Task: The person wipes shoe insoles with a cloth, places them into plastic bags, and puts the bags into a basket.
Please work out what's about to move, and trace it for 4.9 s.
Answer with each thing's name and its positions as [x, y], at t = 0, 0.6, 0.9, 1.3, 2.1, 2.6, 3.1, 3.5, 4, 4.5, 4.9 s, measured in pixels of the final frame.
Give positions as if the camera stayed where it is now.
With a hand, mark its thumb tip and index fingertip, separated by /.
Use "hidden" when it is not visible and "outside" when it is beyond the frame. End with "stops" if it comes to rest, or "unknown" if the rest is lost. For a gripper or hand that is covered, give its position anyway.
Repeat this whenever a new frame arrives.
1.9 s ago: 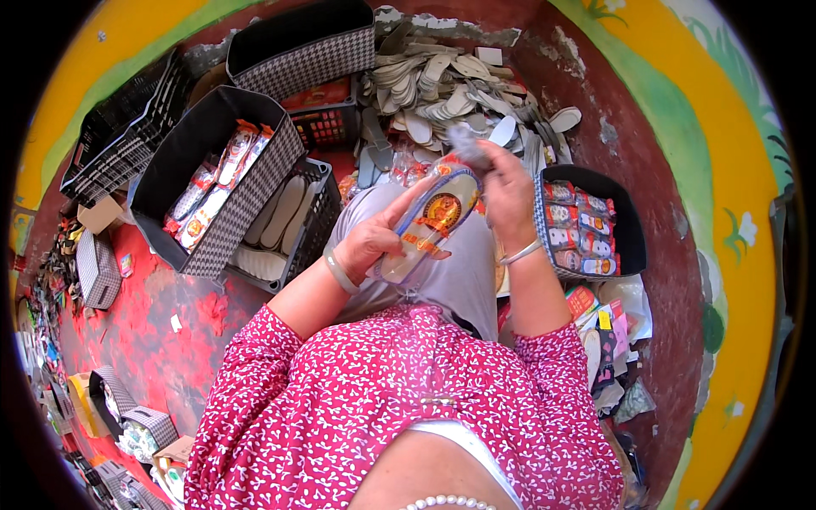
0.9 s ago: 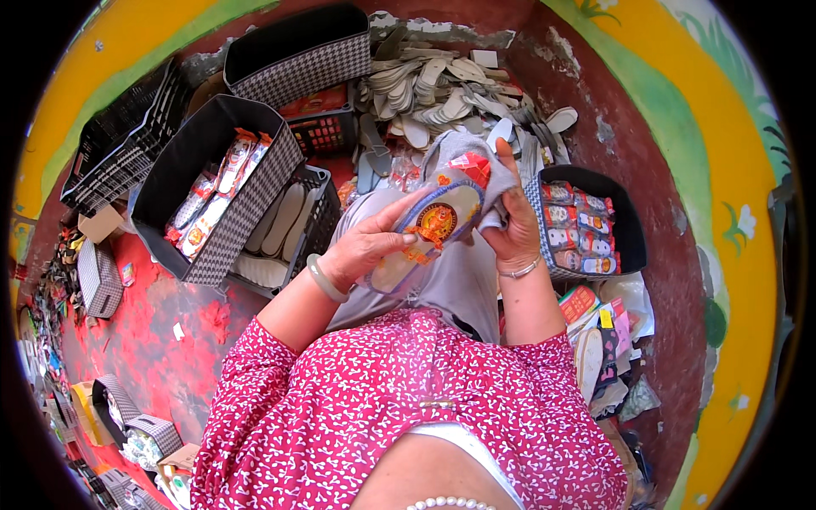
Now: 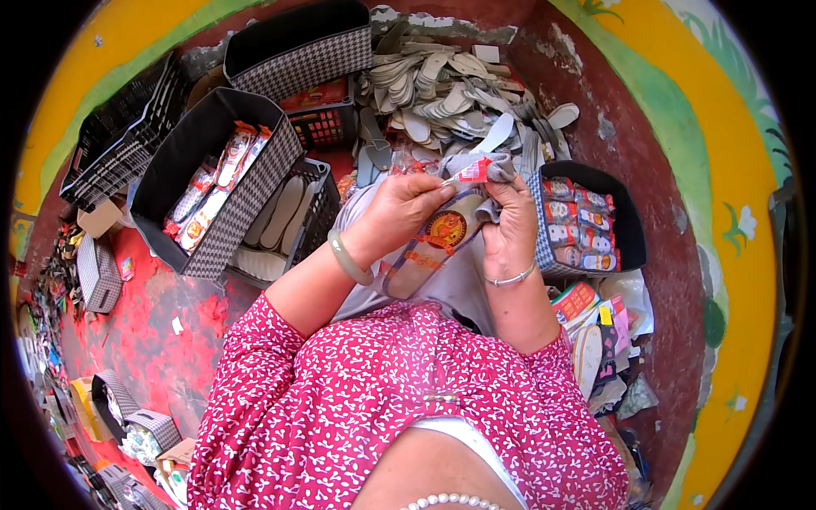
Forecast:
bagged green polka-dot insoles with blue trim: [440, 232] [401, 228] [407, 241] [405, 252] [390, 245] [407, 260] [363, 238] [395, 219] [432, 225] [432, 206] [402, 155]
grey cloth: [491, 172] [538, 172] [491, 192] [458, 228] [489, 225] [468, 230] [528, 217] [492, 185] [485, 195] [465, 185] [424, 208]
left hand: [449, 193]/[455, 197] [408, 175]/[415, 187] [438, 201]/[434, 204] [434, 223]/[432, 216] [418, 210]/[406, 213] [438, 231]/[435, 225] [387, 195]/[384, 203] [392, 157]/[405, 163] [437, 200]/[443, 207] [427, 175]/[440, 187] [389, 137]/[409, 142]
right hand: [486, 177]/[492, 165] [575, 164]/[562, 152] [512, 206]/[490, 172] [450, 230]/[438, 213] [504, 187]/[477, 181] [460, 232]/[451, 223] [549, 184]/[533, 173] [540, 178]/[505, 161] [485, 164]/[485, 151] [451, 178]/[451, 165] [409, 207]/[403, 195]

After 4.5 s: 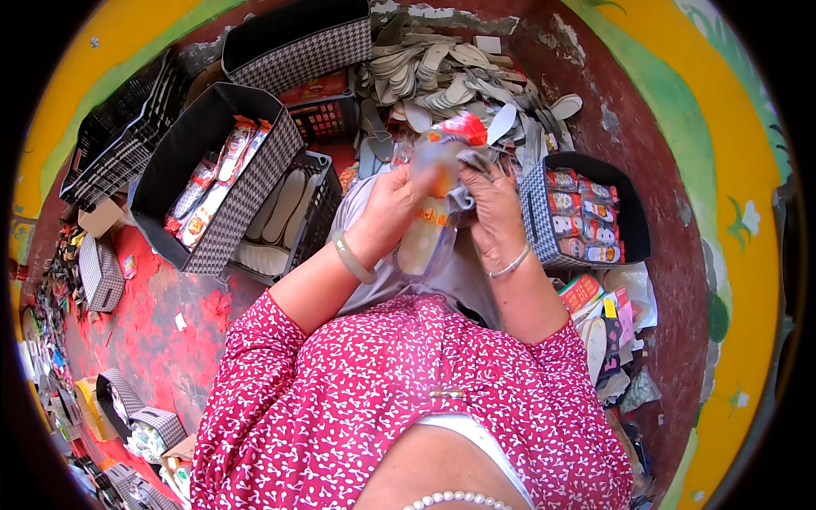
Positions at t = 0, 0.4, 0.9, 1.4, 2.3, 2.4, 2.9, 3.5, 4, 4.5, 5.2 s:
bagged green polka-dot insoles with blue trim: [436, 198] [405, 146] [403, 128] [365, 127] [452, 114] [461, 102] [432, 194] [426, 212] [437, 214] [394, 190] [442, 187]
grey cloth: [469, 176] [428, 199] [443, 191] [436, 201] [409, 163] [428, 148] [476, 154] [480, 156] [504, 145] [576, 179] [518, 152]
left hand: [431, 167]/[444, 179] [392, 128]/[412, 132] [378, 106]/[388, 98] [347, 110]/[373, 99] [390, 141]/[434, 132] [401, 145]/[438, 137] [436, 214]/[462, 168] [433, 212]/[452, 184] [442, 220]/[461, 193] [387, 196]/[409, 162] [437, 176]/[454, 154]
right hand: [455, 169]/[455, 155] [413, 199]/[407, 187] [428, 200]/[430, 179] [445, 214]/[435, 179] [415, 194]/[418, 140] [430, 176]/[434, 125] [486, 131]/[489, 90] [477, 152]/[481, 122] [495, 135]/[501, 128] [614, 150]/[592, 139] [532, 126]/[530, 119]

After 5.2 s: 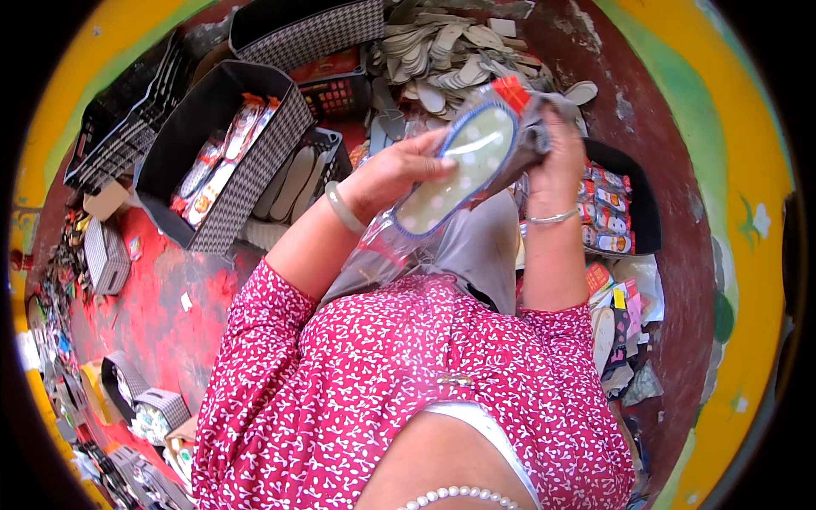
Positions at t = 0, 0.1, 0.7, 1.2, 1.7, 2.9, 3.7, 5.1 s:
bagged green polka-dot insoles with blue trim: [456, 166] [434, 132] [425, 85] [398, 92] [330, 88] [321, 87] [405, 95] [459, 80]
grey cloth: [535, 134] [551, 140] [440, 203] [443, 209] [453, 210] [515, 168] [465, 226] hidden
left hand: [452, 154]/[469, 132] [425, 121]/[447, 103] [436, 111]/[427, 63] [410, 93]/[403, 66] [333, 79]/[314, 61] [306, 80]/[306, 56] [408, 125]/[424, 65] [463, 145]/[456, 113]
right hand: [550, 108]/[548, 101] [579, 114]/[564, 106] [434, 170]/[422, 161] [436, 170]/[428, 154] [457, 174]/[455, 162] [513, 159]/[518, 121] [460, 165]/[447, 172] [469, 156]/[483, 165]

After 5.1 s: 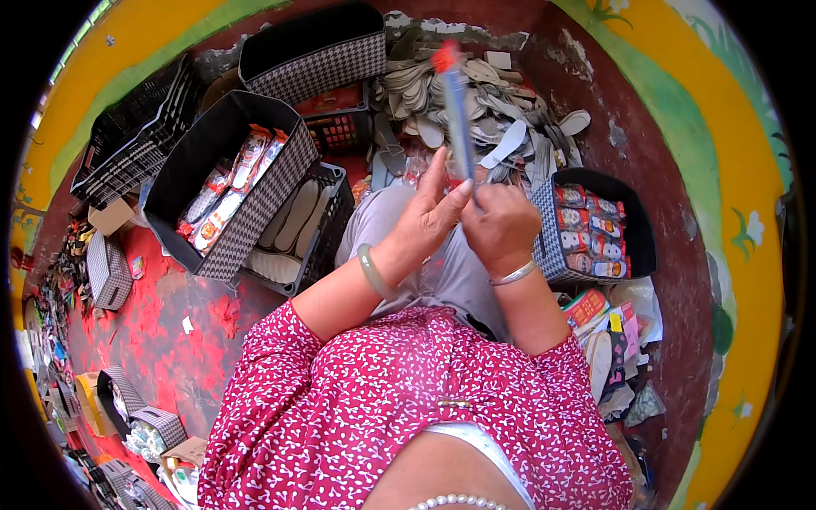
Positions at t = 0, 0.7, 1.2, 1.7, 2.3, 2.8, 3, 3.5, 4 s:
bagged green polka-dot insoles with blue trim: [456, 121] [423, 150] [472, 144] [459, 152] [485, 158] [459, 182] [449, 167] [410, 153] [399, 134]
grey cloth: hidden [525, 165] [426, 200] [424, 215] [430, 222] [528, 157] [443, 195] [420, 228] [485, 249]
left hand: [461, 184]/[454, 153] [408, 167]/[437, 146] [402, 161]/[456, 158] [408, 158]/[452, 153] [440, 215]/[457, 183] [443, 191]/[461, 158] [416, 162]/[449, 157] [394, 153]/[409, 131] [388, 145]/[396, 106]
right hand: [466, 194]/[479, 202] [580, 146]/[552, 130] [443, 200]/[448, 163] [448, 207]/[438, 183] [454, 201]/[438, 179] [533, 152]/[538, 127] [461, 187]/[450, 163] [410, 268]/[389, 265] [485, 197]/[464, 206]

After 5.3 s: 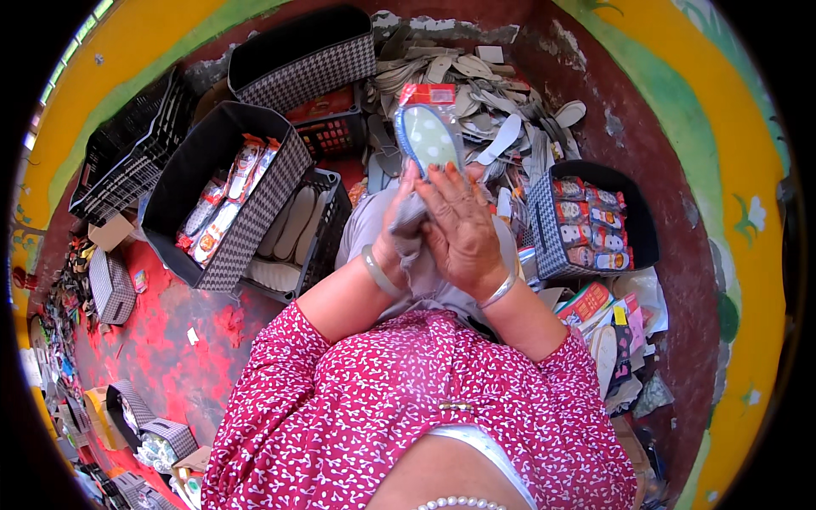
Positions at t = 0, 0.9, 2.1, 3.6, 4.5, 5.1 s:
bagged green polka-dot insoles with blue trim: [430, 147] [449, 148] [434, 122] [619, 267] [614, 268] hidden
grey cloth: [411, 229] [439, 195] hidden [593, 266] [579, 270] [600, 264]
left hand: [402, 159]/[464, 161] [430, 194]/[461, 197] [440, 147]/[444, 137] [462, 152]/[474, 153] [462, 166]/[475, 166] [401, 122]/[421, 124]
right hand: [427, 224]/[424, 181] [464, 185]/[460, 151] [458, 215]/[468, 211] [613, 253]/[608, 254] [592, 257]/[601, 262] [612, 253]/[617, 258]

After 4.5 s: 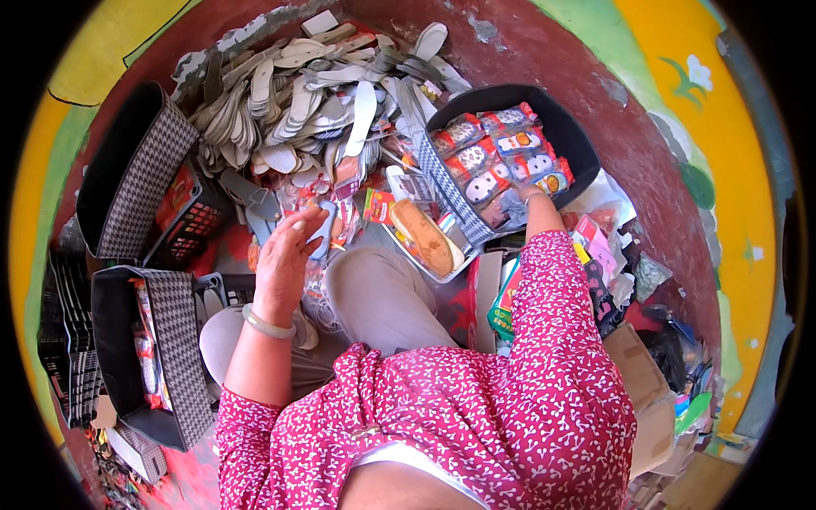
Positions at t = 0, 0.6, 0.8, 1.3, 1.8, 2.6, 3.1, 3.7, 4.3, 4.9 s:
bagged green polka-dot insoles with blue trim: [551, 182] hidden hidden hidden [522, 197] stops
grey cloth: [513, 204] [532, 186] [524, 171] [370, 217] [334, 184] [360, 201] [349, 190] [262, 201] [270, 219] [274, 241]
bagged pale blue-grey insoles: [324, 229] [324, 229] [324, 229] [324, 229] [324, 229] [330, 226] [268, 189] [195, 210] [218, 171] [200, 171]
left hand: [295, 227]/[312, 210] [217, 216]/[234, 204] [181, 227]/[192, 223] [160, 242]/[165, 238] [287, 233]/[287, 233] [324, 249]/[316, 244] [258, 201]/[264, 201] [176, 200]/[199, 192] [195, 183]/[221, 166] [210, 173]/[200, 146]
right hand: [520, 185]/[533, 184] [541, 170]/[549, 171] [537, 148]/[530, 149] [352, 152]/[339, 154] [356, 119]/[345, 136] [373, 126]/[346, 138] [343, 138]/[326, 143] [253, 208]/[249, 196] [252, 189]/[248, 192] [249, 206]/[262, 202]

